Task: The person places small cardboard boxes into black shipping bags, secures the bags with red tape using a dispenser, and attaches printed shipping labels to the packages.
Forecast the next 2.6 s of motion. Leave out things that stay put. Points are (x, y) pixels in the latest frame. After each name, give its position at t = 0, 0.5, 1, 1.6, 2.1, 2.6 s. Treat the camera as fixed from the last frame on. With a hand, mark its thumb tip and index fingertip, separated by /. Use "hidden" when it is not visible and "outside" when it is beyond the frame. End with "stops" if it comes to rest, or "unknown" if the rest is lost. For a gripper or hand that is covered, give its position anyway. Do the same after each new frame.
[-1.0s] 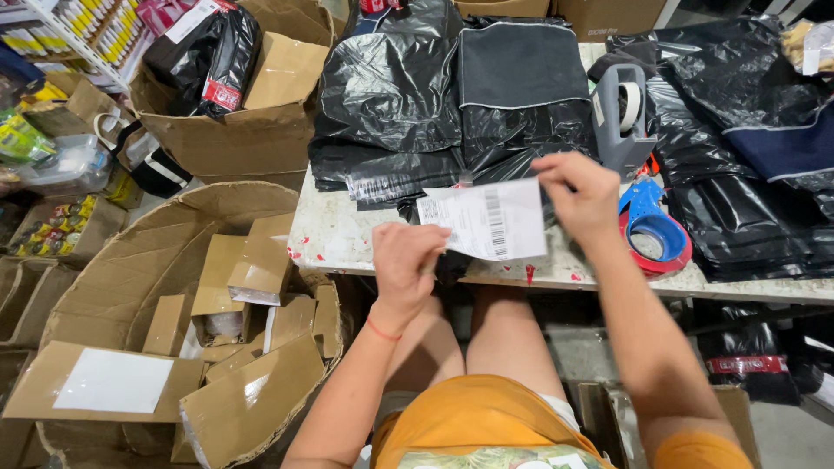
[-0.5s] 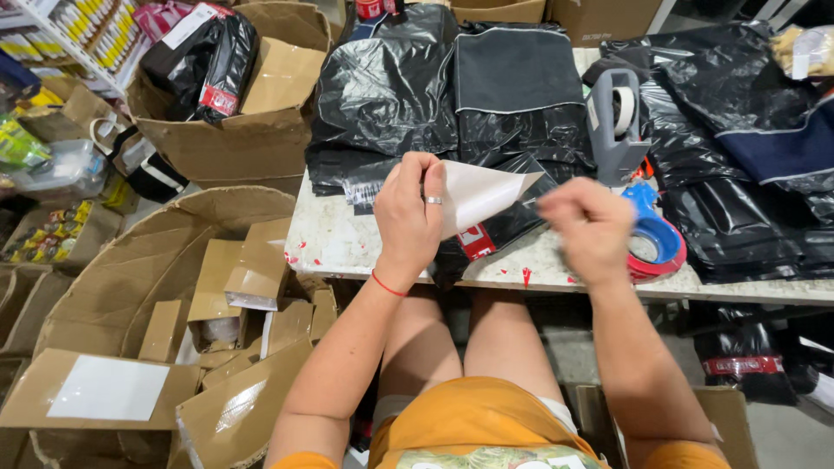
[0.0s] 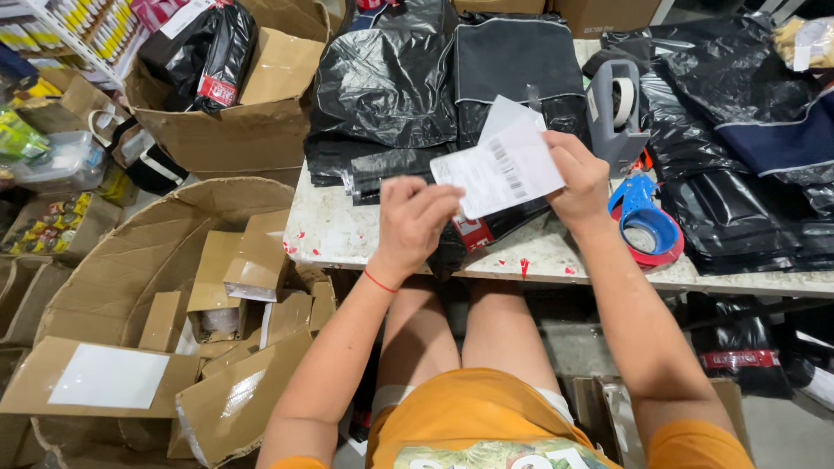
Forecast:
white printed shipping label: (498, 173) (487, 196) (486, 198) (506, 202) (487, 200) (421, 294)
black package with red tape: (487, 224) (487, 224) (487, 224) (487, 224) (510, 227) (387, 332)
white label backing paper: (508, 119) (505, 144) (638, 119) (697, 396) hidden hidden
left hand: (447, 207)/(454, 200) (452, 238)/(457, 236) (480, 277)/(453, 203) (525, 221)/(517, 166) (473, 210)/(444, 172) (383, 258)/(340, 250)
right hand: (541, 157)/(540, 145) (537, 178)/(536, 170) (661, 148)/(669, 143) (707, 390)/(704, 391) (545, 355)/(537, 339) (456, 338)/(442, 307)

